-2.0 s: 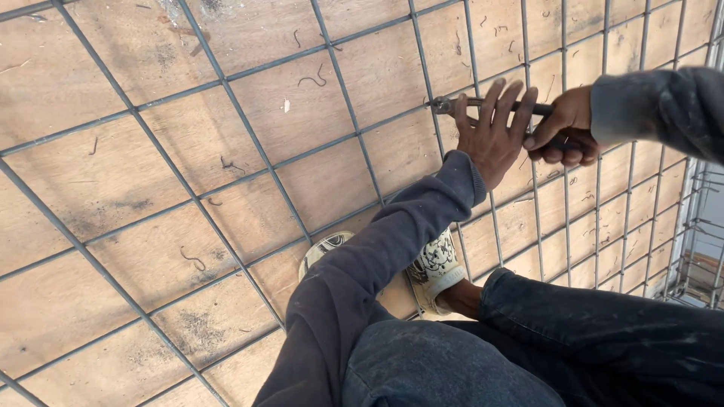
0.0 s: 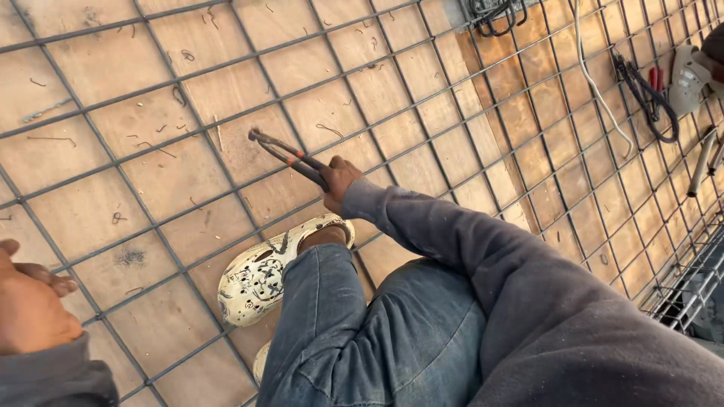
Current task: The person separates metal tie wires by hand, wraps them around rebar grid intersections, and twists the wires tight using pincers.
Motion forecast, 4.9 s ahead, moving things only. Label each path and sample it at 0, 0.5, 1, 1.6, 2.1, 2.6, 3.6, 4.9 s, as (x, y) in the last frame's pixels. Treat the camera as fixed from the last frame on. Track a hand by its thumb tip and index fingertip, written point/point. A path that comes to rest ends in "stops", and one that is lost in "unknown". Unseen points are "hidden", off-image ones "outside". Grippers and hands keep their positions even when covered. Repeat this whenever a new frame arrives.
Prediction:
pincers with black and orange handles: (292, 157) (228, 58) stops
short folded tie wire: hidden (180, 229) (190, 247) (177, 288) (122, 220) (186, 211) (149, 204) (213, 230)
right hand: (328, 191)/(320, 177) (219, 189)/(214, 142) (201, 245)/(198, 242) (279, 182)/(273, 163) (281, 146)/(280, 140) (279, 146)/(280, 140) (281, 146)/(277, 144) (278, 147)/(282, 136)

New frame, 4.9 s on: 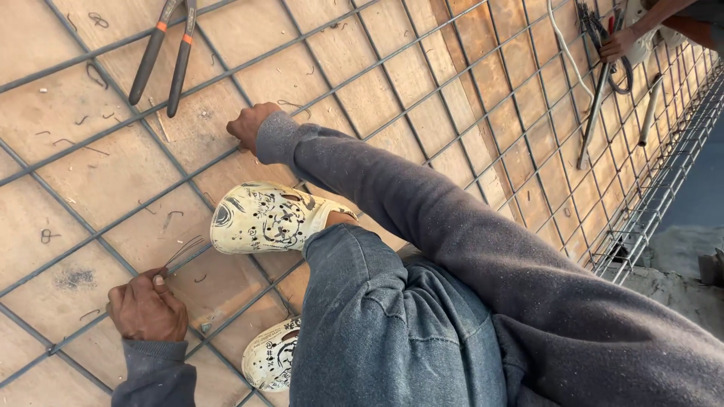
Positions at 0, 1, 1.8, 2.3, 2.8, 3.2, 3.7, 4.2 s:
short folded tie wire: (181, 253) (203, 237) (195, 236) (106, 302) (21, 347) (51, 238) (14, 219) outside
left hand: (155, 276)/(160, 273) (185, 255)/(190, 255) (184, 250)/(188, 251) (97, 332)/(107, 328) (15, 389)/(13, 381) (52, 262)/(42, 259) (18, 297)/outside (2, 318)/outside
right hand: (242, 149)/(244, 135) (251, 155)/(245, 143) (242, 153)/(241, 129) (239, 151)/(250, 128) (106, 204)/(71, 175) (70, 215)/(57, 218) (25, 187)/(36, 182) (3, 239)/(12, 236)

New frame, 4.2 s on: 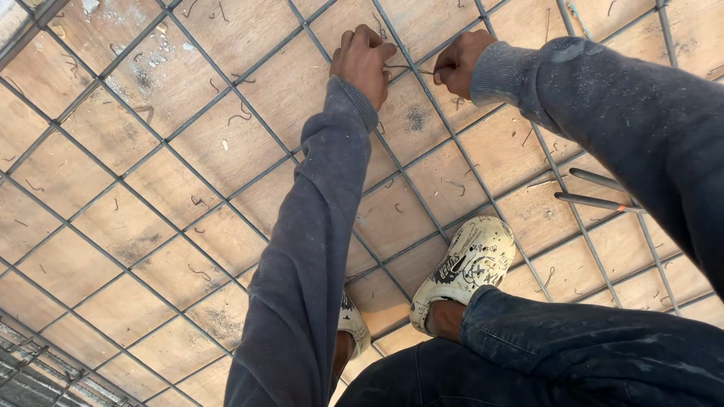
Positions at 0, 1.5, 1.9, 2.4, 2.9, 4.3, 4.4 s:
pincers with black and orange handles: (611, 196) (611, 196) (611, 196) (611, 196) hidden (619, 203) (628, 209)
short folded tie wire: (414, 70) (429, 79) (423, 77) (423, 66) (421, 68) hidden hidden
left hand: (380, 72)/(388, 45) (415, 88)/(396, 55) (421, 78)/(401, 47) (410, 59)/(407, 50) (419, 33)/(424, 13) (421, 174)/(424, 147) (427, 164)/(427, 137)
right hand: (445, 73)/(442, 74) (436, 81)/(443, 87) (420, 60)/(438, 70) (430, 69)/(440, 74) (419, 80)/(421, 69) (610, 186)/(617, 210) (622, 198)/(621, 197)

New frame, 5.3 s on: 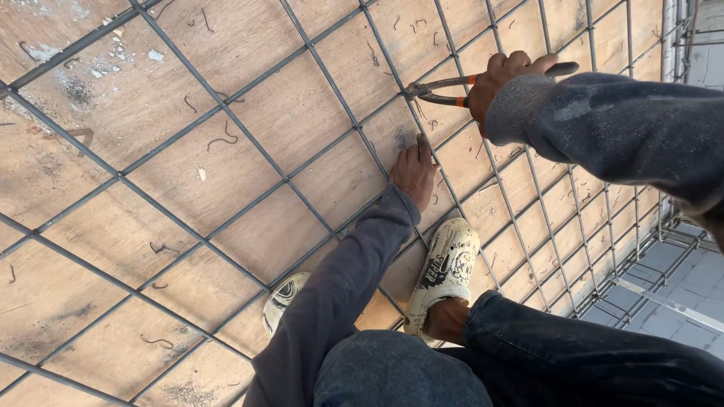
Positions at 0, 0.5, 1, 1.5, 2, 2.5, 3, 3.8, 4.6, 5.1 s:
pincers with black and orange handles: (475, 89) (463, 97) (460, 69) (474, 100) (475, 72) (476, 63) (483, 135) (439, 199) (534, 326) (535, 309)
left hand: (436, 167)/(420, 134) (437, 164)/(420, 133) (437, 166)/(420, 134) (438, 163)/(422, 131) (440, 162)/(423, 131) (440, 164)/(423, 133) (444, 164)/(426, 132) (298, 189)/(296, 214) (479, 161)/(468, 135) unknown
right hand: (498, 131)/(495, 103) (483, 131)/(485, 107) (490, 69)/(478, 29) (508, 126)/(517, 94) (518, 70)/(518, 46) (513, 127)/(523, 77) (501, 162)/(482, 150) (478, 222)/(465, 188) (524, 343)/(525, 345) (502, 353)/(501, 343)

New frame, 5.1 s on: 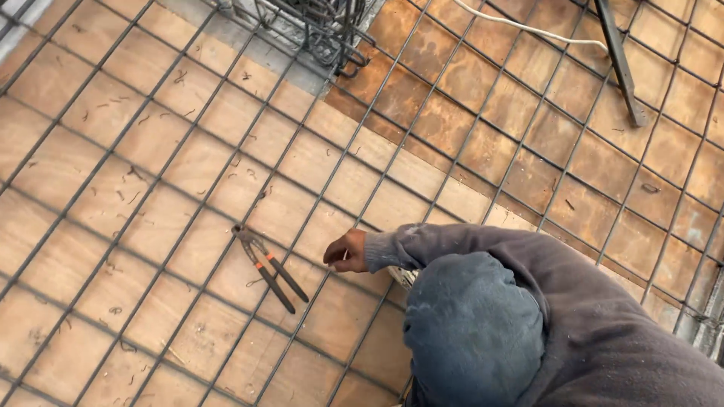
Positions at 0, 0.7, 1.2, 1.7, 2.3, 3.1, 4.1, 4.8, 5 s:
looped bundle of dark tie wires: outside outside outside outside (567, 5) (504, 76) outside (99, 374) (105, 363)
long thin tie wire strands: hidden hidden hidden hidden hidden hidden hidden (129, 334) (165, 305)
right hand: (338, 263)/(331, 256) (496, 43)/(505, 32) outside outside (523, 60)/(516, 56) (539, 180)/(522, 176) (172, 366)/(101, 342) (184, 322)/(181, 317) (212, 329)/(202, 318)

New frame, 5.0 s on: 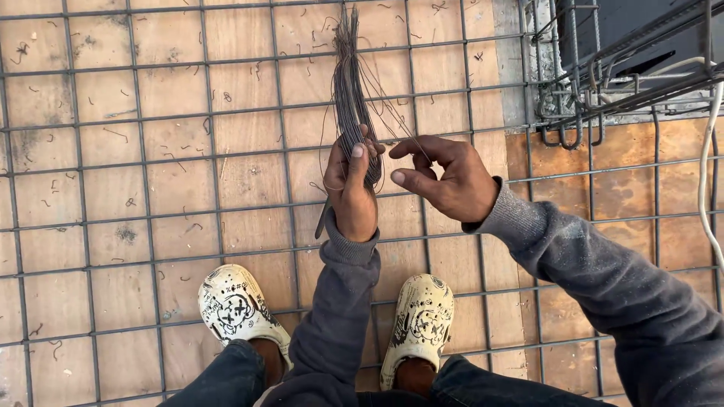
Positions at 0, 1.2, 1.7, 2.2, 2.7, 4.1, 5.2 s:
looped bundle of dark tie wires: (355, 107) (362, 92) (443, 201) (604, 350) hidden hidden hidden
long thin tie wire strands: (402, 122) (465, 174) (611, 287) outside (261, 260) (56, 380) outside
left hand: (356, 148)/(367, 134) (384, 132)/(386, 127) (351, 219)/(372, 209) (586, 239)/(562, 219) (199, 80)/(234, 99) (116, 396)/(161, 403) outside
right hand: (400, 171)/(399, 157) (541, 215)/(522, 231) unknown

